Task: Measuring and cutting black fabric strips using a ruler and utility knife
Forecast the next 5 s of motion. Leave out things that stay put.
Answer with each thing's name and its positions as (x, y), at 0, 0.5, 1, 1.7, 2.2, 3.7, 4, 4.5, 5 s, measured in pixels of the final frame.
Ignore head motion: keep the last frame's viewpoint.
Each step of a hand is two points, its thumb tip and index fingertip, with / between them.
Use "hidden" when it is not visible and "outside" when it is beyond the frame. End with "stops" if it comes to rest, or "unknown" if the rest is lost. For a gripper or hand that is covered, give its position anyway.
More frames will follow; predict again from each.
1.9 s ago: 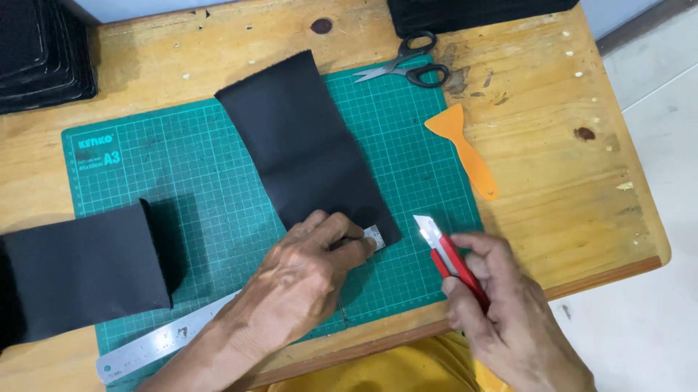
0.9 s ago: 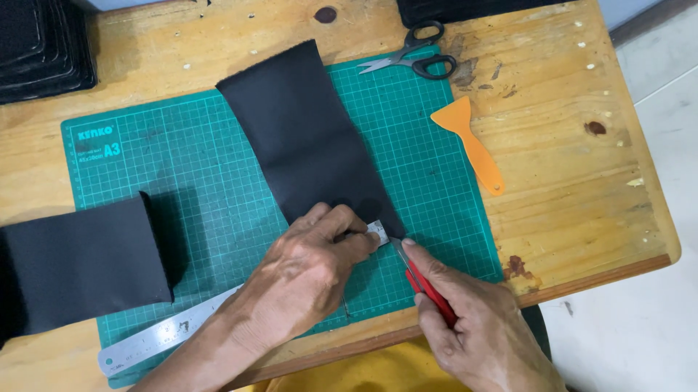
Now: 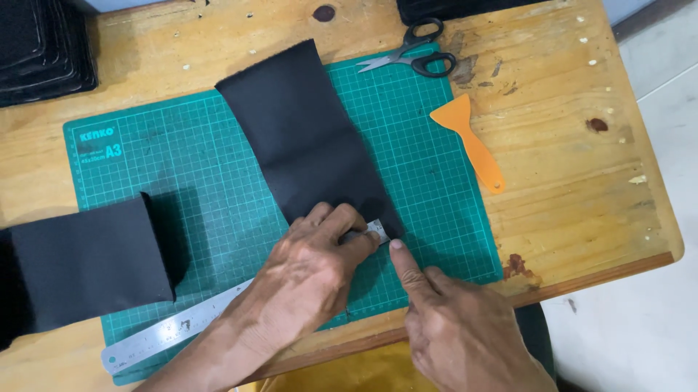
red utility knife: (428, 301) (427, 308) (429, 284) (431, 292) hidden (559, 171) stops
steel ruler: (233, 298) (236, 300) (233, 300) (232, 299) (231, 300) (232, 297) (230, 300) (215, 317) (301, 177)
black fabric strip: (310, 154) (310, 154) (310, 154) (310, 154) (310, 154) (310, 154) (307, 149) (325, 161) (370, 273)
left hand: (352, 249)/(379, 236) (353, 251)/(381, 240) (351, 252)/(383, 234) (352, 246)/(380, 234) (354, 245)/(380, 233) (352, 246)/(381, 235) (350, 240)/(384, 236) (356, 256)/(361, 233) (302, 190)/(298, 187)
right hand: (414, 311)/(397, 243) (437, 328)/(413, 256) (419, 292)/(407, 235) (429, 301)/(407, 243) (421, 299)/(395, 241) (406, 221)/(396, 222) (426, 218)/(399, 231) (444, 235)/(406, 245) (467, 327)/(456, 310)

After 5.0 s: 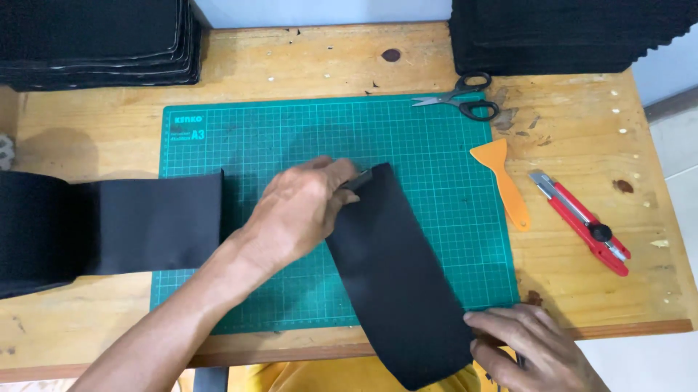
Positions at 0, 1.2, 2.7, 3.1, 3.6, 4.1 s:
steel ruler: (351, 183) (247, 212) (243, 192) (251, 186) (243, 201) (247, 198)
black fabric strip: (399, 278) (378, 272) (380, 264) stops
left hand: (349, 194)/(347, 191) (311, 184)/(326, 185) (311, 171)/(322, 170) (304, 156)/(312, 150) (295, 170)/(319, 163) (296, 169)/(321, 164)
right hand: (480, 350)/(472, 330) (384, 181)/(374, 164) (384, 171)/(380, 154) stops

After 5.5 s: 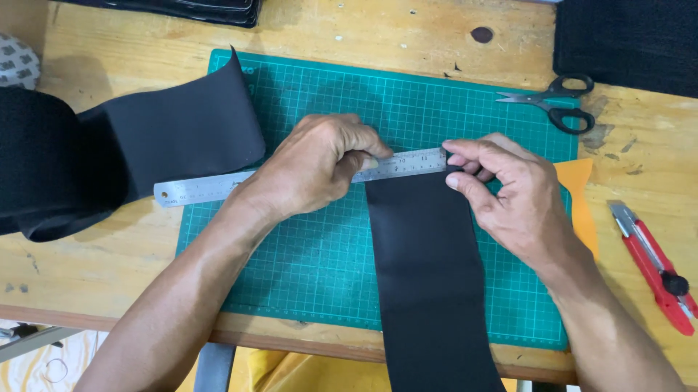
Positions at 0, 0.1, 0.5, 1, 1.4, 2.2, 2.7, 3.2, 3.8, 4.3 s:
left hand: (365, 154)/(391, 155) (364, 154)/(392, 155) (364, 155)/(390, 154) (361, 153)/(389, 154) (360, 155)/(391, 155) (363, 155)/(389, 158) (360, 155)/(390, 155) (368, 161)/(391, 158) (369, 162)/(397, 157) (386, 170)/(422, 175)
right hand: (449, 175)/(443, 145) (451, 173)/(445, 146) (455, 170)/(452, 146) (454, 171)/(445, 145) (457, 170)/(449, 140) (455, 172)/(449, 160) (460, 172)/(432, 174) (456, 173)/(432, 177) (455, 179)/(432, 176) (545, 161)/(533, 139)

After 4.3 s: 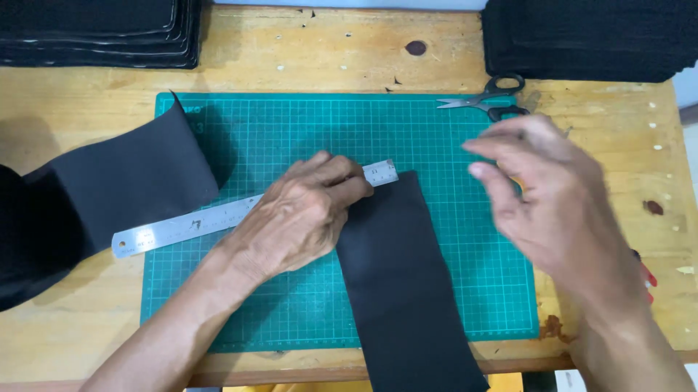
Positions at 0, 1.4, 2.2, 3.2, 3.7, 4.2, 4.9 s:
red utility knife: (646, 274) (419, 65) (456, 59) (432, 71) (415, 75) (410, 81) (405, 80)
steel ruler: (253, 209) (256, 208) (262, 200) stops
left hand: (337, 192)/(372, 192) (378, 211)/(384, 193) (378, 202)/(396, 176) (370, 203)/(391, 182) stops
right hand: (477, 164)/(465, 145) (488, 68)/(411, 63) (430, 85)/(413, 97) (407, 122)/(406, 51) (401, 134)/(397, 47) (395, 144)/(390, 56) (393, 148)/(387, 99)

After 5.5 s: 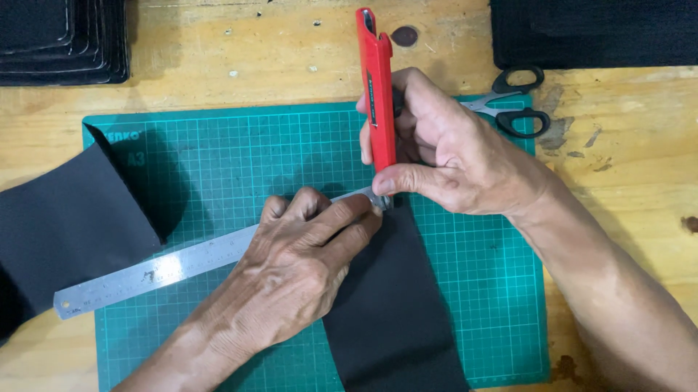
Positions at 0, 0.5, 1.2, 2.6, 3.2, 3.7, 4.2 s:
red utility knife: (378, 102) (391, 93) (394, 109) (455, 118) (446, 158) stops
steel ruler: (220, 250) (220, 254) (220, 254) (216, 265) (206, 274) (185, 285) (172, 300)
black fabric strip: (387, 304) (387, 304) (387, 304) (387, 304) (400, 319) (391, 309) (391, 312)
left hand: (354, 242)/(381, 215) (343, 243)/(381, 216) (347, 245)/(381, 216) (355, 255)/(380, 225) (358, 257)/(375, 231) (296, 209)/(310, 177) (288, 195)/(320, 176)
right hand: (371, 192)/(363, 115) (372, 175)/(374, 102) (384, 191)/(369, 115) (442, 168)/(444, 71) (395, 227)/(411, 245) (411, 198)/(413, 200) (415, 195)/(417, 197)

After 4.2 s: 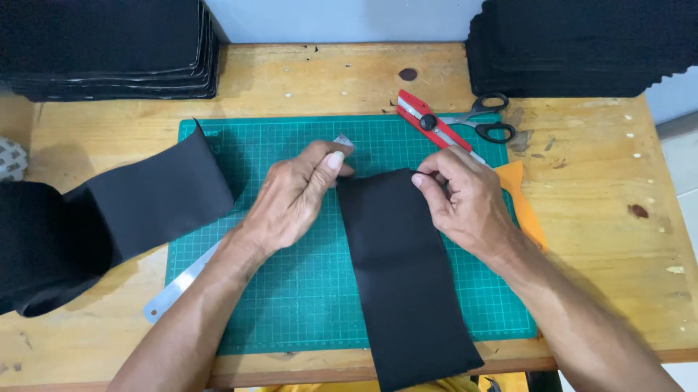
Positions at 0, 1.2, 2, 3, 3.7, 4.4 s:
steel ruler: (249, 229) (249, 228) (289, 194) (354, 249) (351, 241) (354, 230)
black fabric strip: (402, 274) (384, 261) (384, 261) (384, 244) (376, 244) (363, 247)
left hand: (336, 154)/(354, 152) (295, 191)/(289, 155) (293, 193)/(296, 162) (361, 208)/(359, 173) (347, 191)/(338, 165) (357, 187)/(338, 163)
right hand: (420, 172)/(421, 173) (422, 181)/(429, 160) (424, 173)/(434, 157) (421, 239)/(419, 217) (399, 218)/(400, 210) (359, 307)/(373, 246)

